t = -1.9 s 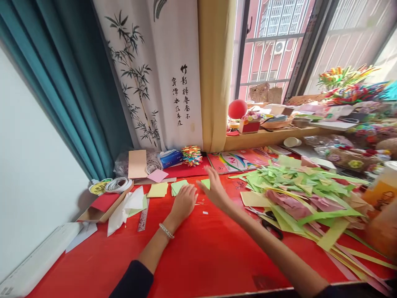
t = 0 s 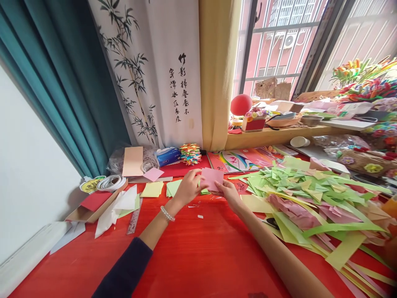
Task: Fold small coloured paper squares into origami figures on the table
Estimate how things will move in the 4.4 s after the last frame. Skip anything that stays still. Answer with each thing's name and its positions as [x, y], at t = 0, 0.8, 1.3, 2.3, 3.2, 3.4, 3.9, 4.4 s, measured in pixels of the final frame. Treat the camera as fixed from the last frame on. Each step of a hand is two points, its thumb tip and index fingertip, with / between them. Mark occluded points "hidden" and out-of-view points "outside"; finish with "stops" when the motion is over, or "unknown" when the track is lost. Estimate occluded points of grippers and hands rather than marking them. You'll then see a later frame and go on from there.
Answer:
pink paper square: [212, 179] [187, 199] [193, 219] stops
pale green paper squares: [173, 188] [173, 188] [173, 188] [178, 186] [185, 238] [182, 235] stops
left hand: [206, 183]/[205, 180] [180, 193]/[178, 195] [183, 201]/[180, 192] [177, 194]/[178, 188] [196, 225]/[179, 235] [209, 188]/[206, 190] [206, 189]/[207, 185] [206, 189]/[211, 187]
right hand: [214, 182]/[210, 181] [196, 198]/[198, 211] [197, 209]/[206, 220] [202, 206]/[207, 213] stops

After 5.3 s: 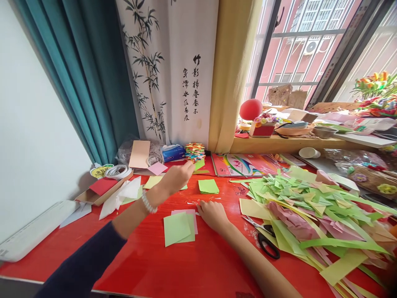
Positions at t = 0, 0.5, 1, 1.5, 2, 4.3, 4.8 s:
pink paper square: [191, 215] [191, 215] [187, 213] [193, 190] [198, 180] [194, 186] [192, 185]
pale green paper squares: [179, 228] [175, 234] [171, 240] [178, 211] [190, 186] [183, 198] [183, 199]
bright green paper squares: [198, 165] [189, 230] [188, 232] [192, 208] [196, 204] [195, 209] [195, 209]
left hand: [189, 173]/[193, 176] [183, 254]/[201, 230] [182, 227]/[178, 215] [187, 199]/[184, 192] [185, 191]/[186, 191] unknown
right hand: [200, 204]/[203, 210] [200, 205]/[203, 211] [204, 200]/[205, 211] [195, 197]/[195, 203] [198, 193]/[196, 188] [197, 204]/[192, 197] [196, 200]/[192, 198]

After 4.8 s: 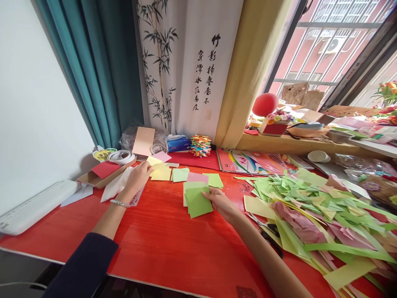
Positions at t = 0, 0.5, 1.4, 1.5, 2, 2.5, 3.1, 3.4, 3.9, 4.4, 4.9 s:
yellow paper square: [154, 162] [162, 173] hidden hidden hidden hidden [199, 186] [196, 185] [195, 188] [193, 188] [186, 180]
pale green paper squares: [187, 190] [184, 197] hidden hidden hidden hidden hidden hidden hidden hidden hidden
bright green paper squares: [199, 201] [198, 206] [199, 189] [197, 190] [196, 194] [195, 194] hidden hidden hidden hidden hidden
left hand: [154, 167]/[152, 170] [162, 180]/[158, 181] unknown
right hand: [202, 192]/[197, 190] [200, 196]/[195, 195] [205, 185]/[206, 182] [203, 187]/[206, 179] [200, 191]/[204, 186] [198, 194]/[202, 181] [205, 185]/[201, 183] [202, 187]/[201, 180] [201, 189]/[199, 183] [200, 188]/[200, 191] [200, 194]/[205, 197]

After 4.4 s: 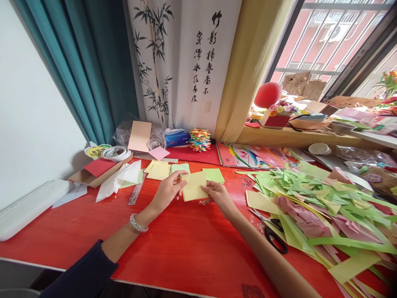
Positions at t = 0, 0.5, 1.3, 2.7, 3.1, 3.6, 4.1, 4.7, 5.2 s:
yellow paper square: [194, 185] [186, 177] [199, 180] [194, 194] [195, 196] [189, 187] [192, 185] [190, 185] [190, 190]
yellow paper square: hidden [197, 199] [196, 209] stops
left hand: [188, 180]/[188, 173] [180, 174]/[177, 174] [186, 191]/[195, 180] [194, 186]/[193, 187] [193, 186]/[190, 190] [186, 179]/[183, 186] [191, 184]/[188, 191] [191, 185]/[185, 192] [190, 183]/[181, 189]
right hand: [201, 185]/[201, 188] [201, 190]/[206, 194] [206, 180]/[199, 186] [199, 187]/[199, 199] [198, 187]/[199, 200] [189, 198]/[188, 202] [193, 191]/[194, 202] [192, 192]/[193, 204] [194, 194]/[194, 201]

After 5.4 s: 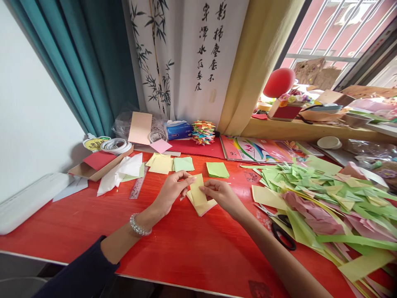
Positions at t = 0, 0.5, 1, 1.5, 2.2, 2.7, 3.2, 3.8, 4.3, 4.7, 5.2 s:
yellow paper square: [198, 190] [201, 192] [207, 200] [230, 196] stops
yellow paper square: [203, 208] [203, 208] [203, 208] [204, 199] [199, 178] [201, 175] [198, 190] stops
left hand: [196, 178]/[190, 184] [200, 184]/[192, 190] [208, 194]/[199, 200] [204, 198]/[200, 188] [192, 175]/[189, 174] [194, 187]/[202, 179] [199, 181]/[199, 179] [201, 183]/[202, 181] [201, 183]/[202, 183] stops
right hand: [201, 187]/[202, 194] [203, 183]/[204, 188] [206, 181]/[207, 187] [225, 178]/[228, 184] [208, 178]/[205, 184] [211, 176]/[200, 182] [205, 181]/[202, 186] [206, 181]/[205, 188] stops

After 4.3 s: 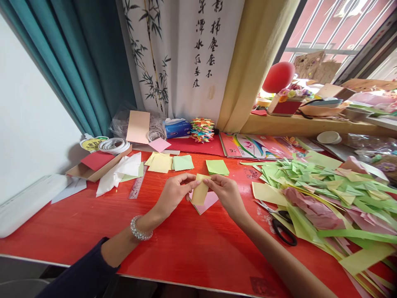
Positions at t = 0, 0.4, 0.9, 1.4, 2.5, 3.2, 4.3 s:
yellow paper square: [200, 190] [200, 189] [200, 191] [200, 194] [233, 198] hidden hidden
pink paper square: [208, 202] [208, 202] [208, 202] [208, 202] [207, 198] [198, 200] [203, 172]
left hand: [201, 181]/[201, 181] [200, 181]/[201, 182] [200, 181]/[200, 183] [201, 182]/[199, 187] [207, 198]/[205, 194] [195, 205]/[191, 192] [189, 178]/[198, 166]
right hand: [205, 179]/[204, 186] [205, 179]/[205, 186] [205, 179]/[205, 186] [204, 180]/[205, 187] [225, 181]/[227, 186] [222, 171]/[217, 172] [215, 170]/[206, 172]

